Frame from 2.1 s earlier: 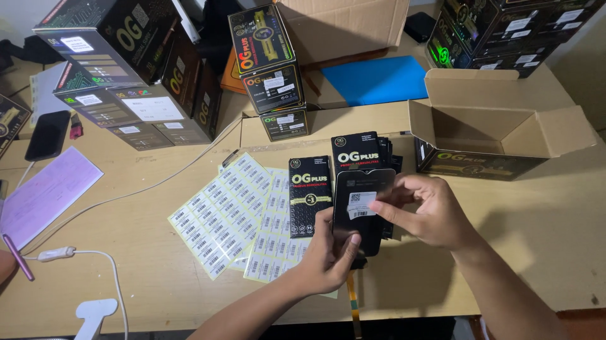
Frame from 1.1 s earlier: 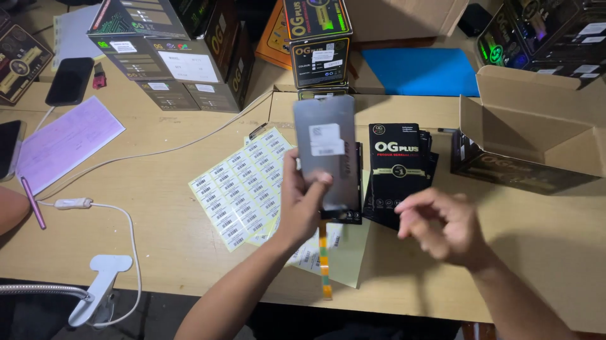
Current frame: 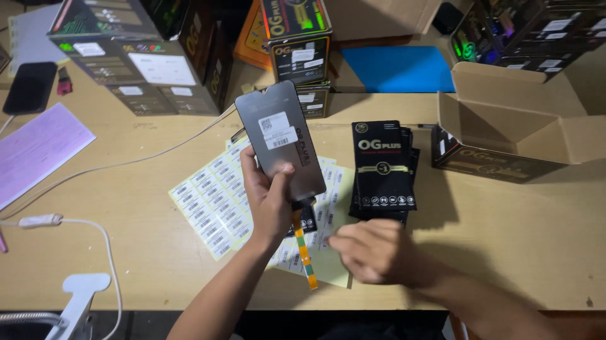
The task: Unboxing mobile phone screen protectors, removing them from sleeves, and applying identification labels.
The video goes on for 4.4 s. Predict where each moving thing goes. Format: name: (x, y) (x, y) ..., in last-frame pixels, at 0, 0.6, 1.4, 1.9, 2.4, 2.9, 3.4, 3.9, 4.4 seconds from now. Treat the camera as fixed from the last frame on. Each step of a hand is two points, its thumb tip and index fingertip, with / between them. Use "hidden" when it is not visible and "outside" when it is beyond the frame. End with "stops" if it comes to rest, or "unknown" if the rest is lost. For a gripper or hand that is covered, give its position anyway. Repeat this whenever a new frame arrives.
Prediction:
phone screen with orange flex cable: (281, 142) (300, 155) (332, 179) (331, 180) (349, 200) (367, 206) (371, 209) stops
ballpoint pen: (419, 126) (419, 126) (419, 126) (423, 131) (501, 179) (463, 213) (458, 212) (453, 212) (452, 212)
left hand: (288, 167)/(271, 150) (305, 176)/(290, 158) (343, 197)/(314, 160) (345, 187)/(323, 164) (348, 191)/(344, 177) (374, 215)/(363, 190) (380, 226)/(368, 194) stops
right hand: (345, 246)/(333, 243) (458, 170)/(459, 158) (442, 147)/(429, 137) (427, 143)/(424, 136) (531, 190)/(469, 175) (402, 211)/(418, 211) (399, 200)/(421, 214) stops

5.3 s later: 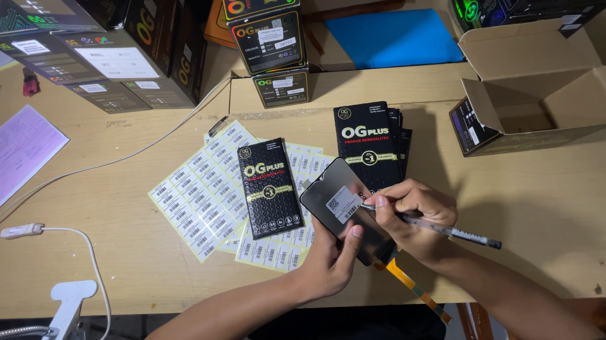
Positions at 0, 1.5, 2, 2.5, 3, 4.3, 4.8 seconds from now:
phone screen with orange flex cable: (347, 210) (380, 202) (416, 141) (439, 134) (381, 171) hidden hidden
black OG Plus sleeve: (270, 188) (270, 188) (280, 182) (324, 190) (308, 193) (580, 127) hidden
ballpoint pen: (432, 225) (483, 196) (516, 168) (530, 189) (473, 211) (536, 153) (545, 146)
left hand: (357, 231)/(341, 194) (333, 199)/(340, 178) (301, 177)/(258, 134) (343, 206)/(343, 175) (338, 202)/(341, 170) (331, 214)/(324, 199) (330, 215)/(324, 199)
right hand: (377, 199)/(400, 219) (414, 177)/(410, 154) (467, 134)/(486, 100) (499, 142)/(528, 114) (430, 174)/(436, 160) (555, 145)/(511, 131) (551, 146)/(542, 124)

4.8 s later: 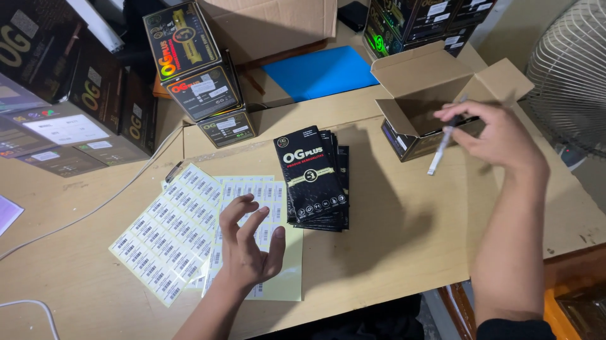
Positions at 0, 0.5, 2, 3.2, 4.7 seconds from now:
black OG Plus sleeve: (310, 174) (310, 174) (275, 216) (226, 189) (226, 189)
phone screen with orange flex cable and printed film: hidden hidden hidden (311, 159) (279, 173)
ballpoint pen: (446, 137) (436, 127) (381, 216) (408, 174) (394, 196)
open black cardboard box: (443, 106) (434, 105) (429, 110) stops
left hand: (277, 227)/(265, 212) (279, 221)/(267, 200) (299, 225)/(277, 183) (265, 200)/(265, 173) (258, 219)/(257, 213)
right hand: (451, 136)/(439, 120) (416, 132)/(434, 119) (349, 196)/(321, 192) (358, 157)/(348, 151) (356, 193)/(355, 190)

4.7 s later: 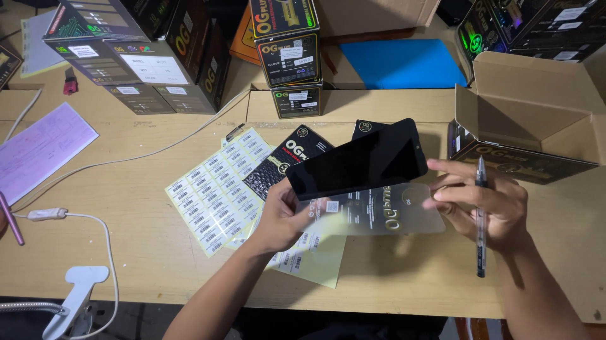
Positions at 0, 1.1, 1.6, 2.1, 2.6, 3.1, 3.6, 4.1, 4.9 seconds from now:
phone screen with orange flex cable and printed film: (356, 161) (355, 168) (367, 188) (368, 196) (370, 200) (375, 184) (366, 168) (377, 195) (377, 183)
ballpoint pen: (480, 216) (481, 236) (500, 206) (498, 196) (500, 203) (501, 200) (503, 203) (501, 191) (495, 189)
left hand: (326, 202)/(324, 196) (327, 204)/(324, 201) (331, 205)/(345, 176) (329, 200)/(350, 183) (324, 185)/(349, 182) (328, 182)/(349, 173) (322, 203)/(337, 174) (340, 197)/(353, 186) (328, 183)/(343, 178)
right hand: (434, 202)/(434, 199) (420, 230)/(431, 217) (434, 195)/(439, 197) (434, 182)/(439, 187) (439, 185)/(445, 190) (443, 184)/(448, 183) (447, 200)/(453, 192) (442, 173)/(453, 181) (434, 166)/(444, 174)

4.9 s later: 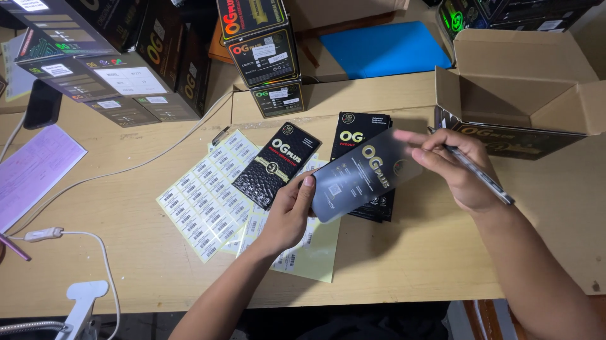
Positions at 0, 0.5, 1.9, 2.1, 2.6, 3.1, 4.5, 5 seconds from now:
phone screen with orange flex cable and printed film: (360, 176) (348, 163) (353, 179) (354, 177) (354, 179) (350, 174) (369, 211) (368, 207)
ballpoint pen: (476, 172) (389, 236) (464, 179) (459, 184) (476, 179) (479, 174) (460, 217) (454, 198)
left hand: (311, 180)/(328, 173) (305, 182)/(326, 164) (301, 182)/(322, 180) (304, 183)/(324, 181) (303, 182)/(321, 181) (301, 181)/(317, 178) (324, 192)/(337, 194) (348, 221)/(341, 232)
right hand: (415, 154)/(425, 161) (345, 223)/(354, 221) (413, 161)/(431, 151) (410, 158)/(428, 159) (417, 170)/(438, 167) (426, 150)/(441, 151) (420, 218)/(431, 215) (401, 185)/(403, 159)

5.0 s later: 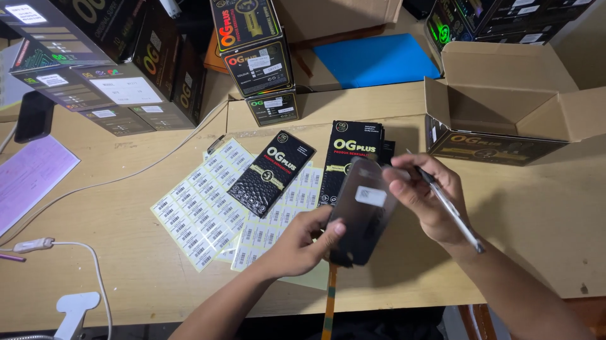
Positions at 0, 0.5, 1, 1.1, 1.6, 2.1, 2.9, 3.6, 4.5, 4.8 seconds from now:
phone screen with orange flex cable and printed film: (362, 212) (342, 174) (350, 164) (349, 165) (344, 169) (379, 136) (392, 119) (386, 139) (274, 175) (241, 169)
ballpoint pen: (445, 201) (408, 228) (426, 209) (427, 207) (418, 215) (443, 207) (453, 181) (445, 217) (326, 268) (319, 274)
left hand: (342, 226)/(336, 236) (359, 237)/(348, 207) (344, 222)/(347, 239) (341, 225)/(347, 244) (346, 232)/(335, 246) (345, 220)/(360, 218) (361, 271)/(366, 259) (290, 214)/(302, 180) (256, 187)/(261, 195) (224, 187)/(236, 194)
right hand: (393, 190)/(395, 164) (358, 211)/(361, 209) (366, 195)/(371, 201) (367, 192)/(372, 198) (360, 203)/(362, 204) (384, 177)/(386, 178) (403, 155)/(404, 153) (390, 185)/(396, 184) (298, 264)/(294, 243) (291, 268)/(297, 253)

